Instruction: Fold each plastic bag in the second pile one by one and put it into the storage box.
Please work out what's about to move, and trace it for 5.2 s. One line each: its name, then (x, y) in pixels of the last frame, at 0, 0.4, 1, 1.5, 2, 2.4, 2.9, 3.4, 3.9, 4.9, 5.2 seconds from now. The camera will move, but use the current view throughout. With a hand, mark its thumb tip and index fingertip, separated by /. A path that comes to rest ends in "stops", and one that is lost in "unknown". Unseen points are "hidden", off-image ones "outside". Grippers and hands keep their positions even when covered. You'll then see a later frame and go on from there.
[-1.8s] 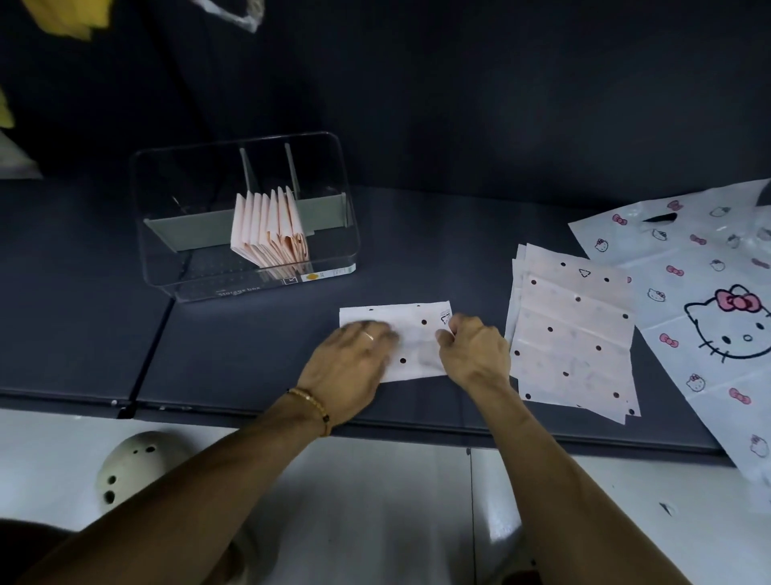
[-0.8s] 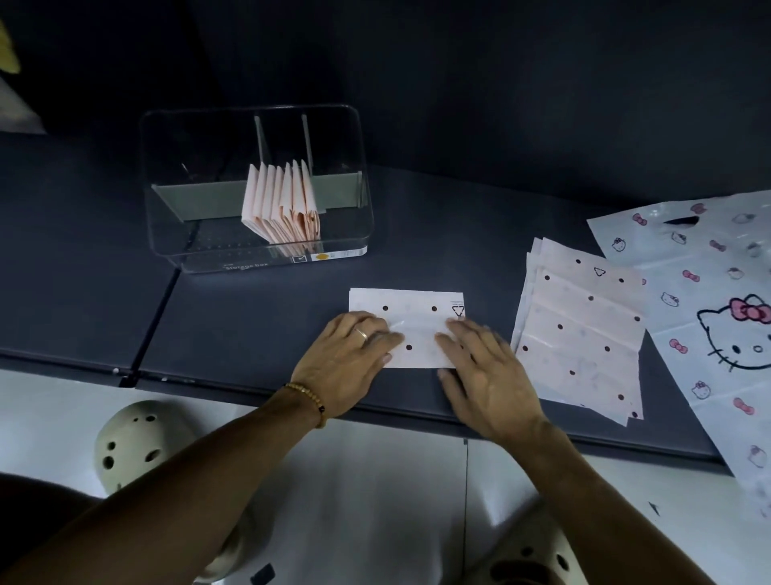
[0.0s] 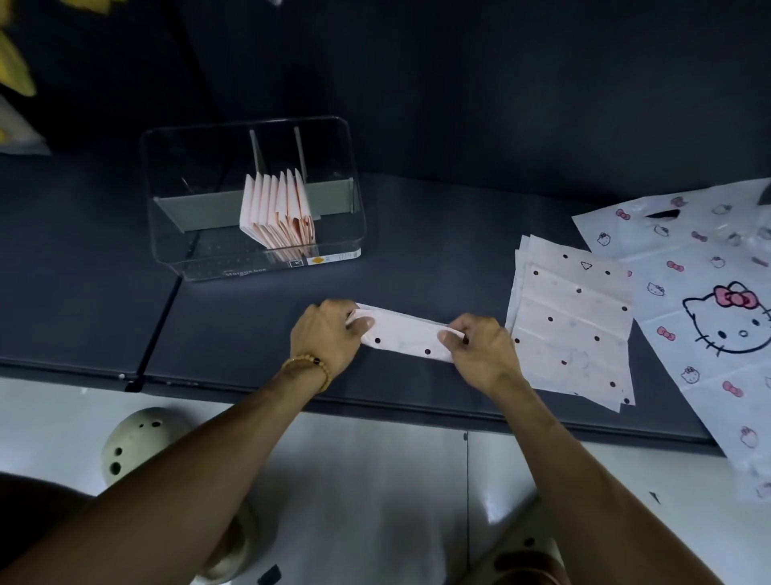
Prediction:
pink polka-dot plastic bag: (405, 333) (397, 332) (406, 333) (402, 338) (396, 345) (393, 345) (399, 348) (397, 325) (401, 343) (338, 209) (323, 206)
left hand: (367, 314)/(352, 328) (360, 307)/(340, 303) (352, 330)/(370, 297) (353, 363)/(354, 338) (375, 394)/(385, 374) (386, 351)/(373, 365) (386, 350)/(402, 328) (403, 359)/(426, 333) (363, 308)/(373, 279) (287, 265)/(295, 265) (276, 266)/(280, 261)
right hand: (443, 328)/(444, 334) (443, 322)/(450, 330) (351, 348)/(371, 313) (432, 377)/(437, 342) (414, 395)/(406, 363) (414, 350)/(413, 360) (410, 334)/(417, 337) (418, 366)/(431, 338) (418, 365)/(431, 340) (365, 216)/(358, 222) (338, 205)/(333, 222)

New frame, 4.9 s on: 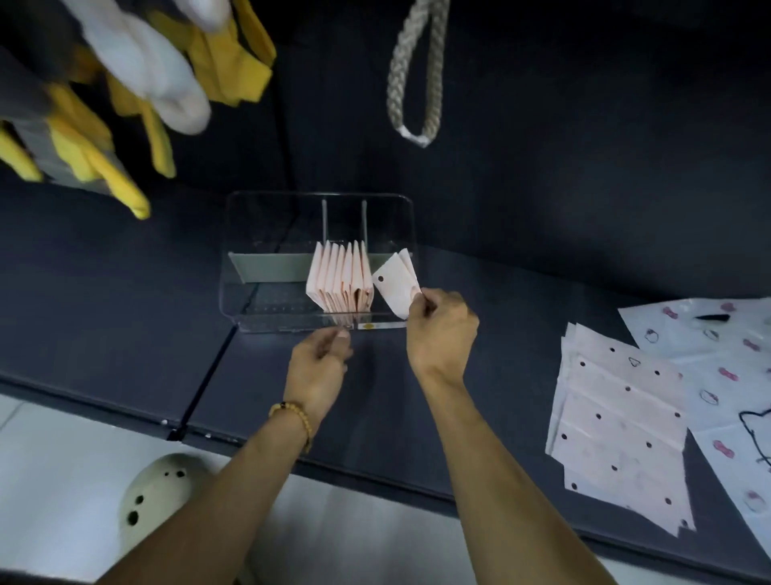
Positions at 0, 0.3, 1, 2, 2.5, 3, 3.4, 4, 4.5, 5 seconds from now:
pink polka-dot plastic bag: (624, 425) (624, 425) (624, 425) (526, 401) (466, 413) (467, 410) (468, 408) (472, 405) (471, 410) (473, 400)
left hand: (342, 331)/(348, 330) (332, 331)/(336, 327) (427, 367)/(437, 362) (479, 405)/(485, 405) (429, 389)/(425, 406) (423, 378)/(410, 387) (430, 370)/(409, 366) (438, 421)/(450, 391) (440, 419)/(452, 392) (444, 411)/(453, 400)
right hand: (425, 295)/(417, 299) (400, 280)/(392, 295) (517, 356)/(521, 347) (507, 460)/(535, 409) (501, 442)/(493, 439) (512, 418)/(515, 435) (515, 411)/(518, 422) (471, 427)/(478, 399) (514, 479)/(510, 427) (488, 447)/(496, 421)

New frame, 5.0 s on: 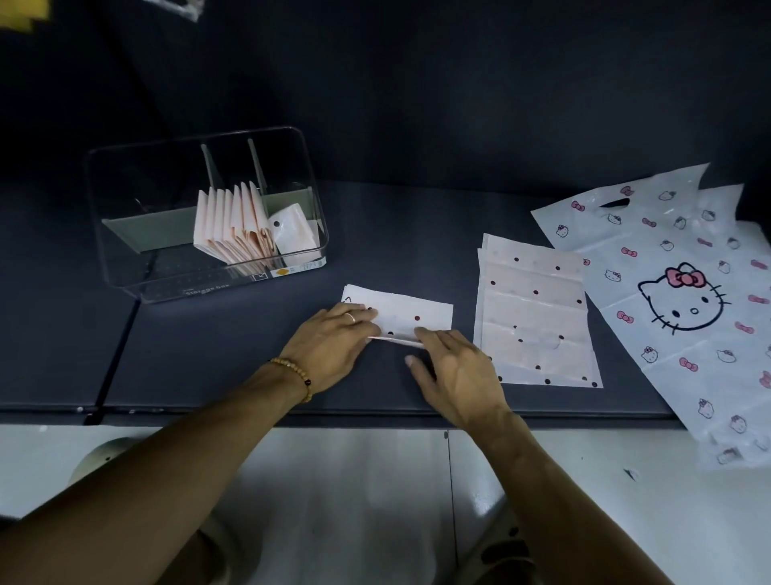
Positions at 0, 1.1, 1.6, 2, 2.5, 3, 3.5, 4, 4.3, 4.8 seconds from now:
pink polka-dot plastic bag: (396, 321) (373, 345) (371, 341) (377, 344) (367, 370) (362, 355) (365, 353) (359, 352) (351, 353) (360, 360)
left hand: (369, 337)/(380, 326) (322, 327)/(318, 307) (330, 353)/(342, 328) (332, 352)/(342, 324) (341, 448)/(341, 386) (367, 373)/(346, 390) (357, 347)/(342, 348) (344, 360)/(339, 349) (335, 358)/(327, 361) (343, 353)/(357, 327)
right hand: (415, 360)/(420, 336) (430, 328)/(439, 344) (367, 356)/(369, 334) (408, 372)/(417, 329) (405, 393)/(390, 369) (377, 372)/(377, 376) (382, 341)/(391, 345) (386, 362)/(390, 342) (367, 380)/(378, 339) (368, 381)/(380, 340)

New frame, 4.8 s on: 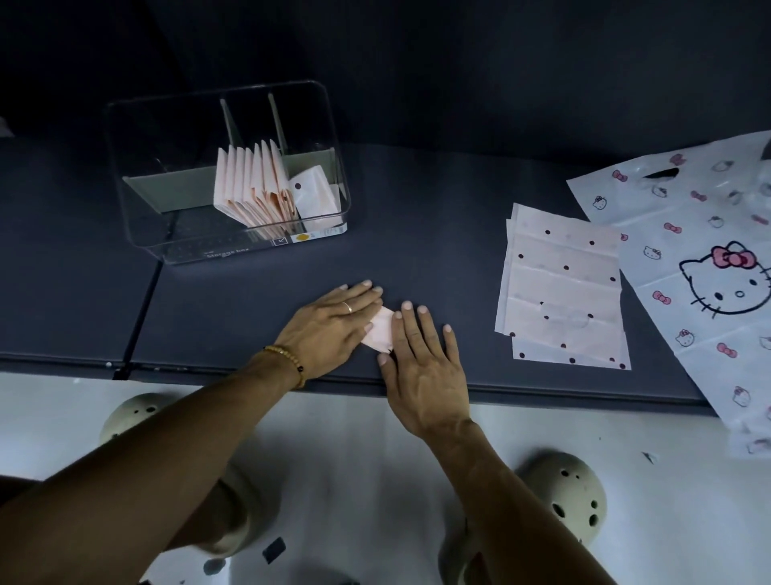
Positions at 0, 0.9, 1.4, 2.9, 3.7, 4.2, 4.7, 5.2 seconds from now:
pink polka-dot plastic bag: (316, 197) (316, 197) (326, 197) (321, 193) (306, 188) (299, 191) hidden hidden
pink polka-dot plastic bag: (379, 329) (372, 311) (377, 231) (355, 185) (321, 178) (311, 184) (325, 168) (310, 191)
left hand: (362, 323)/(377, 296) (376, 295)/(376, 296) (340, 166)/(348, 152) (312, 189)/(293, 169) (296, 173)/(284, 190) (300, 192)/(297, 179) (318, 175)/(318, 177) (293, 191)/(315, 167)
right hand: (387, 351)/(400, 311) (386, 303)/(384, 299) (399, 239)/(389, 236) (374, 200)/(360, 202) (337, 191)/(336, 201) (312, 198)/(313, 200) (340, 174)/(341, 175) (304, 204)/(312, 210)

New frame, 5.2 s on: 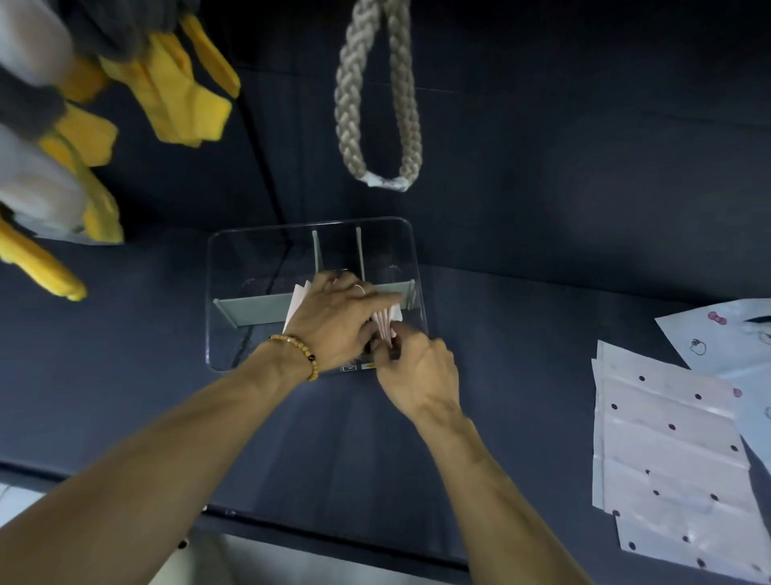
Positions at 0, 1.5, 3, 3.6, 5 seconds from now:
pink polka-dot plastic bag: (387, 321) (403, 328) stops
pink polka-dot plastic bag: (678, 457) (667, 472) (507, 471) (505, 470) (503, 466)
left hand: (370, 322)/(394, 298) (654, 490)/(648, 484) (458, 452)/(436, 472) (478, 485)/(495, 441) (490, 524)/(487, 474)
right hand: (382, 338)/(387, 341) (720, 528)/(704, 515) (565, 491)/(567, 513) (565, 489)/(568, 500) (551, 561)/(538, 518)

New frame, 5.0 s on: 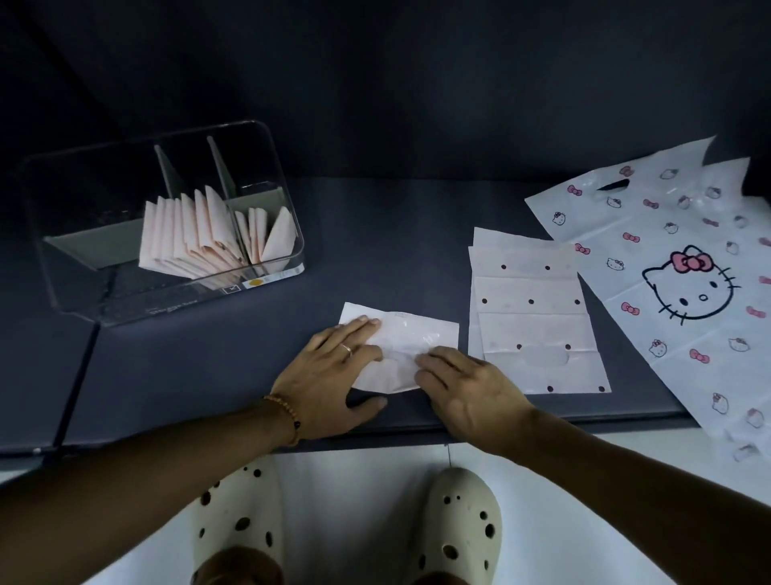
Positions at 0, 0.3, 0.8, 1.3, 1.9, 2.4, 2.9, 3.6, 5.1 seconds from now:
pink polka-dot plastic bag: (396, 350) (399, 338) (396, 346) (405, 346) (399, 345) (402, 333) (410, 312) (390, 333) (397, 335)
left hand: (382, 396)/(380, 358) (358, 343)/(346, 351) (357, 324)/(340, 334) (355, 346)/(369, 329) (352, 348)/(365, 325) (361, 365)/(369, 338) (391, 361)/(392, 331) (376, 351)/(382, 318) (354, 313)/(360, 289)
right hand: (436, 412)/(424, 382) (444, 347)/(431, 345) (446, 334)/(449, 341) (450, 335)/(454, 330) (407, 381)/(430, 329) (420, 359)/(421, 342) (413, 336)/(404, 339) (399, 320)/(405, 321) (414, 367)/(426, 331)

